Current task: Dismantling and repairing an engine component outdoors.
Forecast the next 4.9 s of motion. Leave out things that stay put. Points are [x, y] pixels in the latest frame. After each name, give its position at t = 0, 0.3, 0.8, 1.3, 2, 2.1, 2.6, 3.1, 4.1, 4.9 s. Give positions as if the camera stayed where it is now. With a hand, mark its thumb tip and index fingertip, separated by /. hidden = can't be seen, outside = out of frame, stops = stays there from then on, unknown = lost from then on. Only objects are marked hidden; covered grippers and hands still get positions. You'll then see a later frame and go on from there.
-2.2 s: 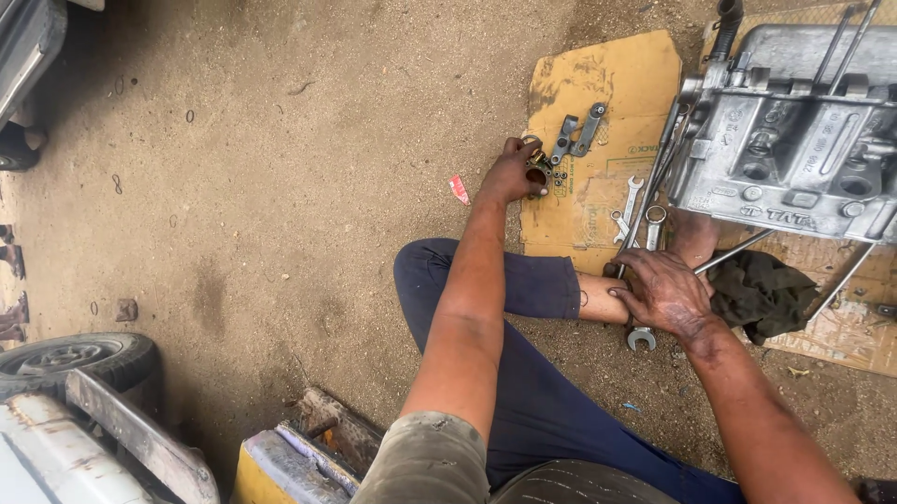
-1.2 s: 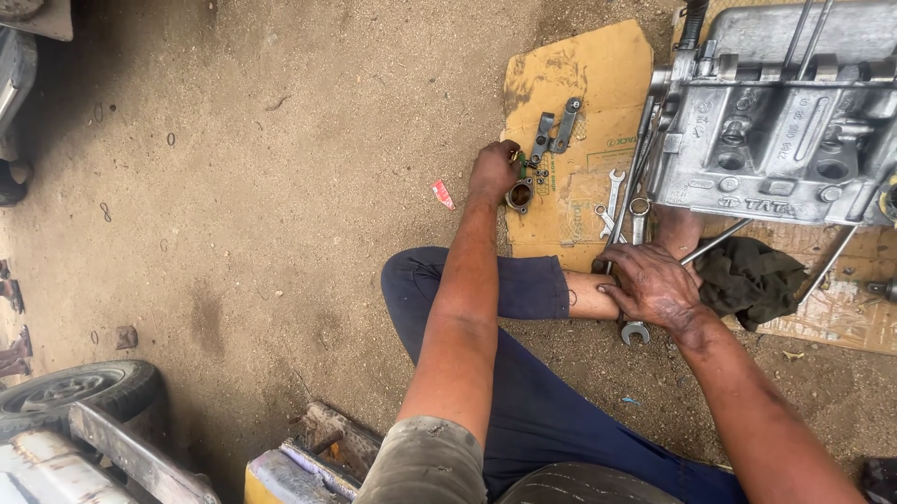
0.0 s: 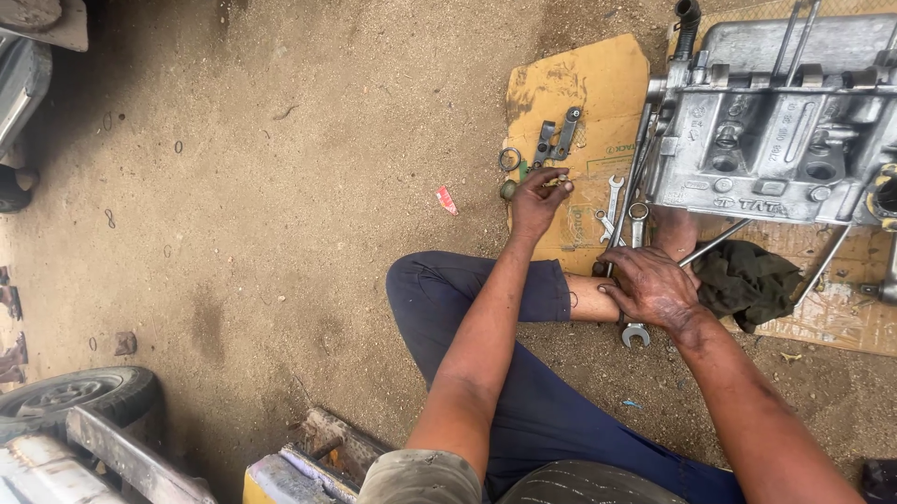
dark green rag: [747, 283] [747, 283] [747, 283] [747, 283] [747, 283] [747, 283] [747, 283] [747, 283] [752, 288] [819, 111]
metal thermostat housing: [513, 192] [513, 192] [513, 192] [532, 200] [557, 198] [557, 198] [557, 198] [551, 192] [543, 193] [543, 193]
brass sensor with blue plug: [556, 181] [563, 184] [574, 188] stops
T-handle socket wrench: [712, 244] [712, 244] [712, 244] [712, 244] [712, 244] [712, 244] [712, 244] [706, 243] [821, 270] [773, 244]
left hand: [571, 186]/[567, 172] [576, 177]/[568, 174] [533, 165]/[525, 160] [535, 205]/[515, 182] [509, 179]/[507, 163] [514, 181]/[511, 164] [525, 170]/[523, 163] [551, 192]/[546, 172] [737, 325]/[757, 260] [856, 112]/[833, 80]
right hand: [602, 288]/[603, 257] [602, 290]/[603, 258] [602, 291]/[603, 261] [603, 292]/[605, 262] [604, 293]/[606, 264] [603, 293]/[605, 264] [601, 293]/[604, 262] [600, 280]/[598, 256] [855, 305]/[837, 264] [709, 316]/[679, 306]

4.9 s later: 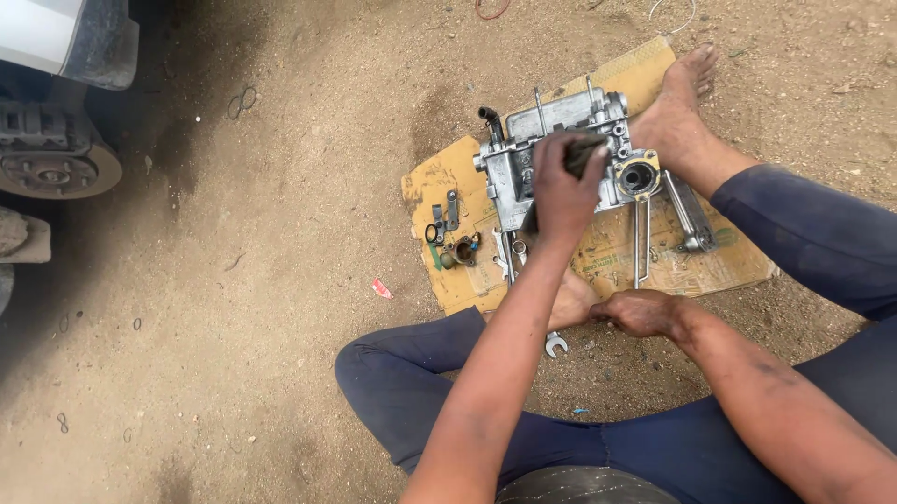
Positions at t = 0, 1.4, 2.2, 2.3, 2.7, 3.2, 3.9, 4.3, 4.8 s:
aluminium cylinder head with manifold: [561, 154] [561, 154] [561, 154] [561, 154] [561, 154] [561, 154] [568, 187] [565, 183] [580, 191]
dark green rag: [577, 157] [472, 274] [487, 292] stops
T-handle socket wrench: [636, 252] [636, 254] [644, 275] [644, 275] [653, 260] [665, 288] stops
left hand: [604, 153]/[584, 138] [468, 257]/[468, 253] [513, 274]/[501, 260] [531, 280]/[521, 267] [531, 283]/[524, 273] [473, 216]/[466, 213] [492, 162]/[514, 174] [476, 154]/[504, 165] [495, 168]/[512, 176]
right hand: [614, 321]/[591, 320] [606, 327]/[587, 308] [647, 265]/[648, 245] [647, 275]/[647, 253] [642, 302]/[649, 290] [661, 212]/[674, 189] [655, 145]/[654, 138] [640, 102]/[637, 105] [632, 108]/[628, 99]

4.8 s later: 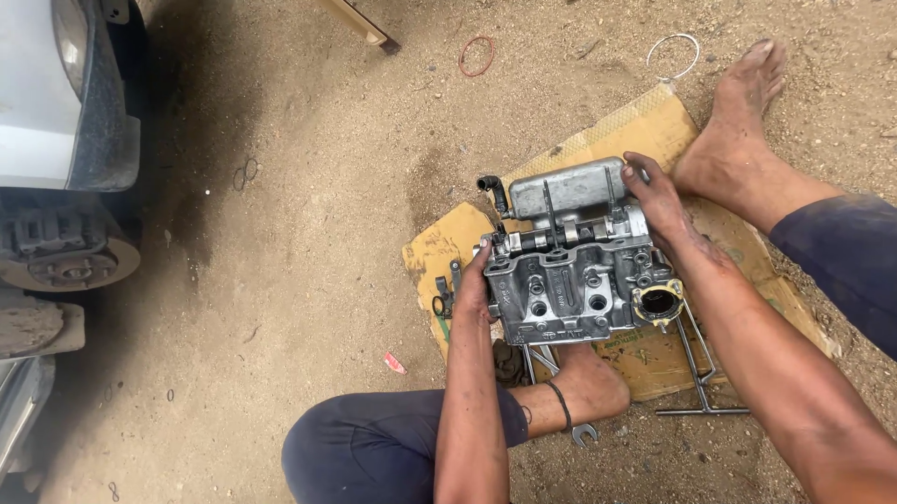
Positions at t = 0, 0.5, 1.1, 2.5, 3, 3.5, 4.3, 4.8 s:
aluminium cylinder head with manifold: [575, 266] [569, 231] [567, 232] [585, 240] [602, 235] [578, 257] [629, 283] [629, 283]
long T-handle socket wrench: [530, 365] [530, 365] [530, 365] [469, 305] [455, 311] [446, 317] [491, 384] [491, 384]
long steel ring spanner: hidden hidden hidden hidden hidden [474, 293] [545, 291] [545, 291]
left hand: [486, 242]/[507, 244] [466, 232]/[482, 230] [488, 237]/[488, 230] [531, 308]/[513, 283] [523, 308]/[513, 293] [518, 307]/[513, 297] [510, 285]/[496, 294] outside
right hand: [624, 169]/[622, 156] [616, 137]/[642, 91] [604, 176]/[637, 125] unknown

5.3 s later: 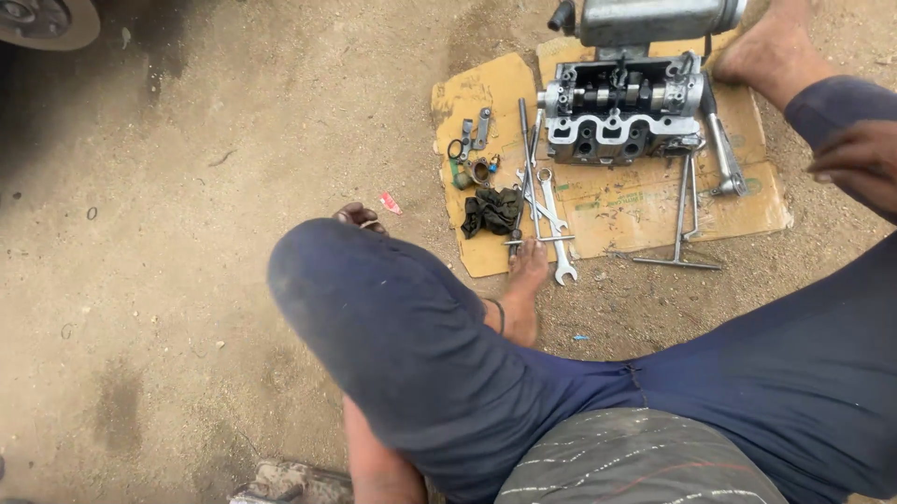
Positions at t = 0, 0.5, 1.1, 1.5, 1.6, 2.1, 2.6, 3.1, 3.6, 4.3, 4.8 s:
dark green rag: [492, 211] [492, 211] [492, 211] [492, 211] [492, 211] [492, 211] [492, 211] [522, 230] [528, 246] [529, 230] [530, 221]
T-handle socket wrench: [681, 210] [681, 210] [681, 210] [681, 210] [681, 210] [736, 241] [833, 194] [585, 180] [582, 194] [604, 172] [604, 172]
long T-handle socket wrench: [530, 168] [530, 168] [590, 141] [600, 135] [603, 133] [584, 139] [589, 133] [576, 118] stops
offset ring spanner: [694, 197] [694, 197] [694, 197] [694, 197] [694, 197] [752, 214] [858, 171] [571, 180] [578, 190] [578, 202] [589, 210]
large combination spanner: [555, 227] [555, 227] [555, 227] [555, 227] [555, 227] [589, 260] [594, 249] [587, 239] stops
left hand: [534, 244]/[525, 237] [532, 262]/[524, 249] [567, 248]/[564, 231] [577, 256]/[604, 238] [576, 250]/[601, 237] [584, 236]/[594, 231] [580, 230]/[596, 225] [537, 236]/[524, 211] [531, 263]/[522, 239] [542, 246]/[534, 223] [547, 233]/[534, 212]
right hand: [783, 135]/[784, 126] [848, 91]/[859, 89] [633, 248]/[638, 249] [727, 256]/[763, 261] [726, 259]/[759, 246] [729, 246]/[750, 248] [816, 220]/[810, 216] [575, 220]/[575, 202] [588, 219]/[584, 208] [592, 245]/[601, 237] [608, 233]/[611, 233]

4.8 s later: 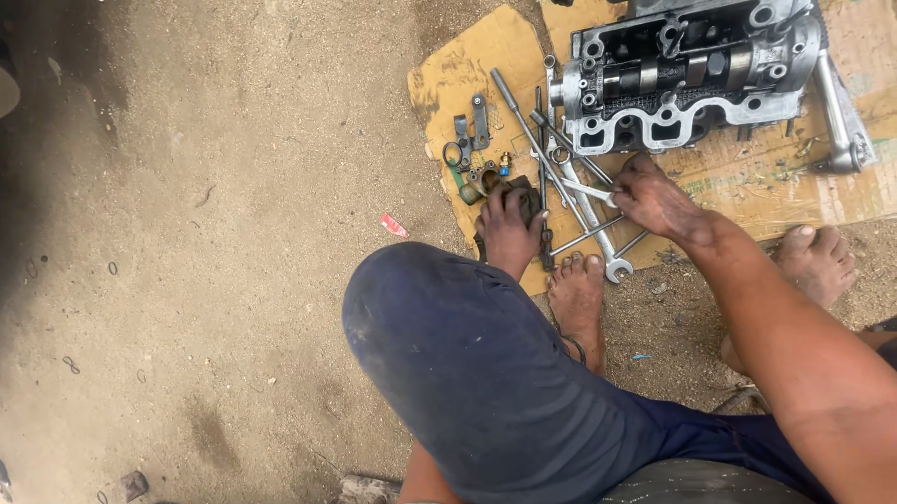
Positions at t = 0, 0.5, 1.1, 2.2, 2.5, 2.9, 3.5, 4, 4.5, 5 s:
dark green rag: [521, 203] [532, 206] [522, 227] [458, 213] stops
offset ring spanner: [590, 192] [588, 215] [556, 249] [580, 191] stops
long steel ring spanner: [551, 106] [551, 106] [551, 106] [551, 106] [551, 106] [561, 94] [519, 78] [532, 68] [682, 184] [640, 76]
left hand: [544, 217]/[523, 195] [514, 204]/[506, 198] [513, 216]/[509, 210] [564, 164]/[550, 158] [548, 106]/[539, 103] [551, 112]/[539, 104] [499, 72]/[503, 68] [426, 74]/[449, 33] [627, 125]/[621, 125] [634, 59]/[628, 45]
right hand: [617, 200]/[621, 195] [617, 227]/[622, 225] [574, 270]/[573, 264] [612, 245]/[610, 228] [615, 247]/[610, 232] [611, 250]/[605, 234] [604, 233]/[599, 224] [724, 56]/[747, 2] [827, 97]/[832, 93] [610, 186]/[600, 179]

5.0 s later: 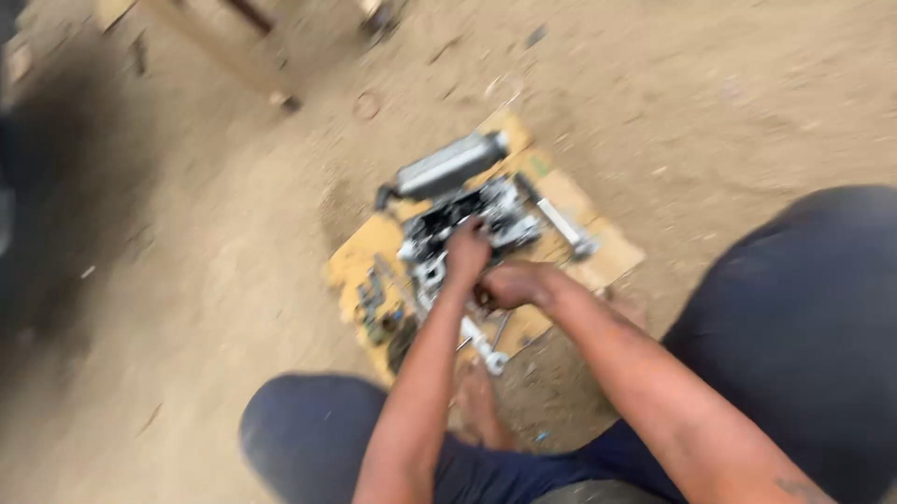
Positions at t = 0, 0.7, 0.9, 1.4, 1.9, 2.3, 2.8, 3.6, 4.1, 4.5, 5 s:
long steel ring spanner: [474, 231] [481, 222] [492, 230] [497, 231] [505, 236] [495, 256] [505, 282] [509, 272] [504, 231] [497, 223] [495, 221]
left hand: [489, 224]/[486, 218] [499, 219]/[496, 214] [501, 225]/[500, 218] [505, 225]/[508, 222] [508, 234]/[504, 226] [507, 243]/[500, 235] [506, 240]/[506, 237] [515, 232]/[516, 227] [514, 232]/[514, 226] [508, 223]/[508, 219] [505, 220]/[507, 217]
right hand: [498, 303]/[492, 300] [576, 156]/[558, 126] [585, 179]/[569, 156] [605, 272]/[568, 266] [623, 289]/[620, 271] [468, 297]/[471, 279] [499, 282]/[487, 281] [548, 265]/[557, 253] [643, 178]/[609, 144] [615, 198]/[579, 161] [629, 200]/[587, 168]

